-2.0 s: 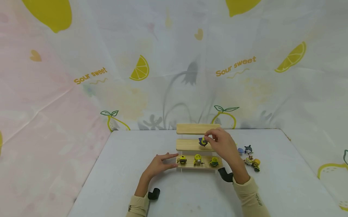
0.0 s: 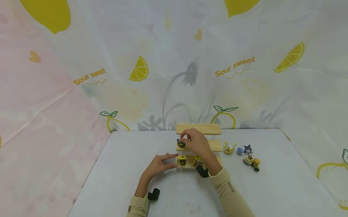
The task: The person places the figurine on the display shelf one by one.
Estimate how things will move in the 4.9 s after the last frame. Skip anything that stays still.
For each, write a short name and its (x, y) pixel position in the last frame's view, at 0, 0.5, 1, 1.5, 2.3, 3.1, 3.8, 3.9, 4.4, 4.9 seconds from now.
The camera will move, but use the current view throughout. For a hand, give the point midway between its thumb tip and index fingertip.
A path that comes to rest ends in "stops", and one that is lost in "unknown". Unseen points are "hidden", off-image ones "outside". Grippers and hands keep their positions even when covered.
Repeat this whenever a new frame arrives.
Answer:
right hand: (177, 139) (183, 139) (196, 140) (207, 143) (231, 150) (245, 156) (248, 158) stops

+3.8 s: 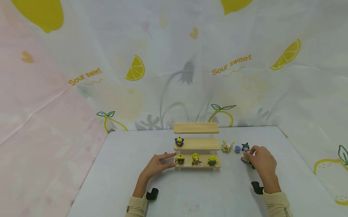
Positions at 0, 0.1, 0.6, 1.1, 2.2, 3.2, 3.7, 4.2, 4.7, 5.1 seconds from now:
minion figurine with crown and white robe: (246, 159) (246, 159) (246, 158) (246, 158) (236, 145) (209, 139) (199, 140) (195, 142) stops
right hand: (246, 156) (246, 156) (246, 156) (247, 155) (236, 143) (207, 137) (197, 136) (192, 137) (191, 138) (194, 138)

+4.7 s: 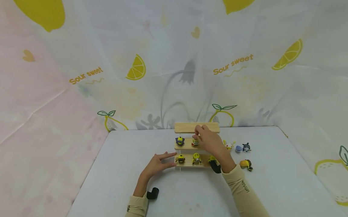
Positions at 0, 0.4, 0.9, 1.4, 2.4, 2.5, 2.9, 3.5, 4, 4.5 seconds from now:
right hand: (192, 137) (195, 138) (204, 143) (215, 146) (235, 168) (236, 169) (238, 170) (238, 167) (240, 163) (242, 163)

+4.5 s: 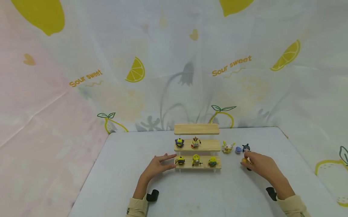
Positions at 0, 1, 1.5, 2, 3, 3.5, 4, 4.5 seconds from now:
minion figurine with orange hat: (246, 162) (243, 154) (236, 147) (227, 143) (214, 142) stops
right hand: (242, 164) (239, 154) (232, 147) (224, 142) (210, 141) stops

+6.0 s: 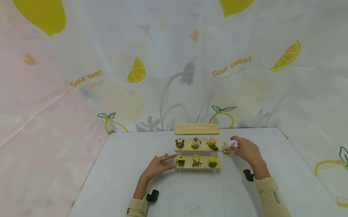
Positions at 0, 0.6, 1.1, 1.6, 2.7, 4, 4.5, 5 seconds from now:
white and yellow long-eared figurine: (227, 149) (227, 149) (227, 151) (229, 149) (219, 132) (187, 122) (180, 125) (180, 126)
right hand: (228, 145) (230, 147) (229, 149) (232, 147) (223, 130) (189, 119) (182, 121) (182, 121)

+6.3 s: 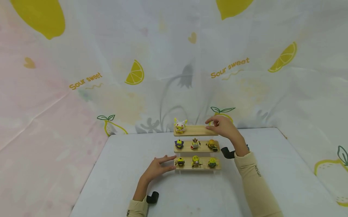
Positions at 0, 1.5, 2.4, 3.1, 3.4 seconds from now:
small light blue figurine: (237, 151) (237, 151) (238, 151) (239, 144) (239, 139)
right hand: (204, 126) (233, 149) (236, 154) (236, 146) (236, 141)

